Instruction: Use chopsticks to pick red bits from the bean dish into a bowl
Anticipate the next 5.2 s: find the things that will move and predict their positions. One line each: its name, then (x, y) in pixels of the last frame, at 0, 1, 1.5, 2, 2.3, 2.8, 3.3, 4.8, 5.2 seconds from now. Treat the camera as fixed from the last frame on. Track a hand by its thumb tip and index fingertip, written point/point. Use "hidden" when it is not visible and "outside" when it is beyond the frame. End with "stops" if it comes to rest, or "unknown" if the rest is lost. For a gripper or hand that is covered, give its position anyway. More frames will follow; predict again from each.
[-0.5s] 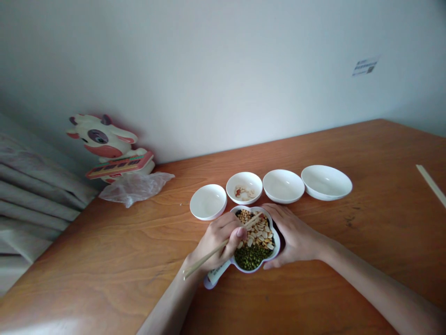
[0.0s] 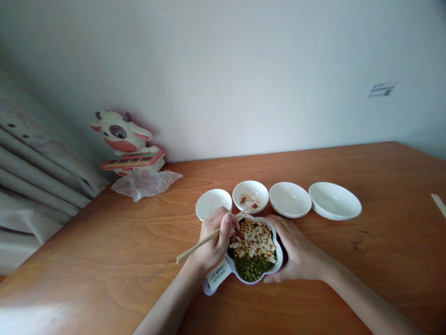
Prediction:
pair of wooden chopsticks: (215, 234) (207, 254) (201, 233) (203, 232) (204, 234) (206, 236) (200, 234) (205, 232) (199, 230)
left hand: (229, 216)/(237, 231) (222, 236)/(230, 249) (214, 219)/(220, 244) (218, 217)/(224, 241) (220, 219)/(226, 242) (222, 221)/(228, 244) (213, 217)/(220, 240) (221, 217)/(226, 239) (213, 213)/(222, 239)

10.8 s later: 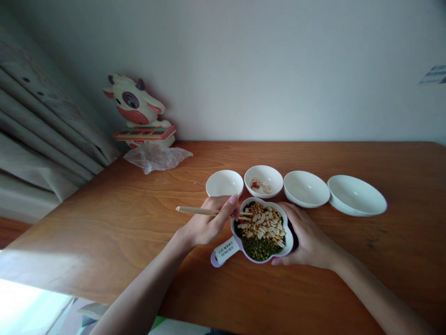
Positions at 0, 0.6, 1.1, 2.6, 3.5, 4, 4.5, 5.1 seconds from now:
pair of wooden chopsticks: (214, 213) (215, 212) (215, 211) (214, 213) (219, 223) (219, 225) (219, 225) (218, 220)
left hand: (235, 196)/(235, 219) (236, 196)/(236, 218) (235, 195)/(236, 220) (235, 197)/(236, 218) (244, 207)/(239, 225) (245, 208)/(239, 225) (246, 208)/(238, 225) (240, 204)/(241, 223)

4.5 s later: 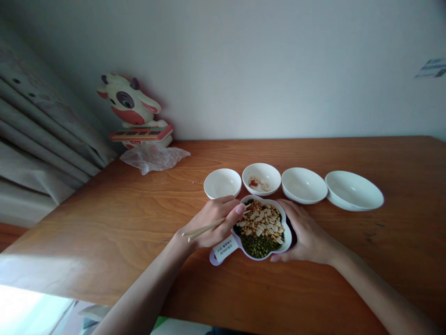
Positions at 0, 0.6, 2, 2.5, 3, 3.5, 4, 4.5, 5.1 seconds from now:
pair of wooden chopsticks: (217, 223) (216, 218) (214, 209) (215, 214) (215, 218) (209, 213) (218, 201) (210, 212) (214, 211)
left hand: (244, 206)/(237, 223) (238, 202)/(239, 221) (236, 195)/(237, 219) (237, 200)/(238, 221) (239, 204)/(238, 222) (228, 193)/(235, 212) (240, 181)/(241, 196) (237, 197)/(234, 219) (239, 196)/(236, 216)

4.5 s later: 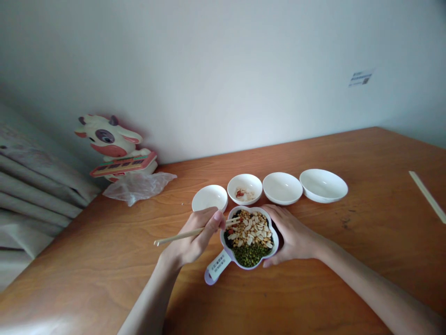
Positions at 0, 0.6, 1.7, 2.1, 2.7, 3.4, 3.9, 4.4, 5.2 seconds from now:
pair of wooden chopsticks: (198, 232) (202, 230) (203, 231) (206, 230) (205, 230) (206, 223) (198, 229) (204, 233) (199, 221)
left hand: (221, 212)/(222, 233) (223, 210)/(224, 230) (225, 211)/(226, 231) (225, 211)/(228, 231) (224, 211)/(227, 231) (219, 200)/(229, 213) (220, 208)/(225, 227) (228, 216)/(226, 234) (221, 205)/(215, 229)

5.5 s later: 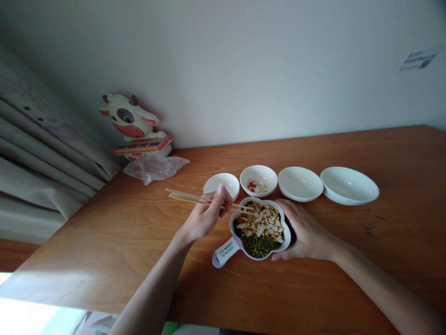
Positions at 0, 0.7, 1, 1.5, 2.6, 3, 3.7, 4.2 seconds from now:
pair of wooden chopsticks: (211, 203) (216, 215) (212, 209) (211, 209) (208, 208) (212, 213) stops
left hand: (229, 187)/(224, 214) (241, 204)/(233, 218) (234, 195)/(233, 215) (235, 196)/(231, 218) (221, 188)/(231, 210) (235, 195)/(234, 215) (233, 194)/(230, 220) (235, 195)/(231, 218)

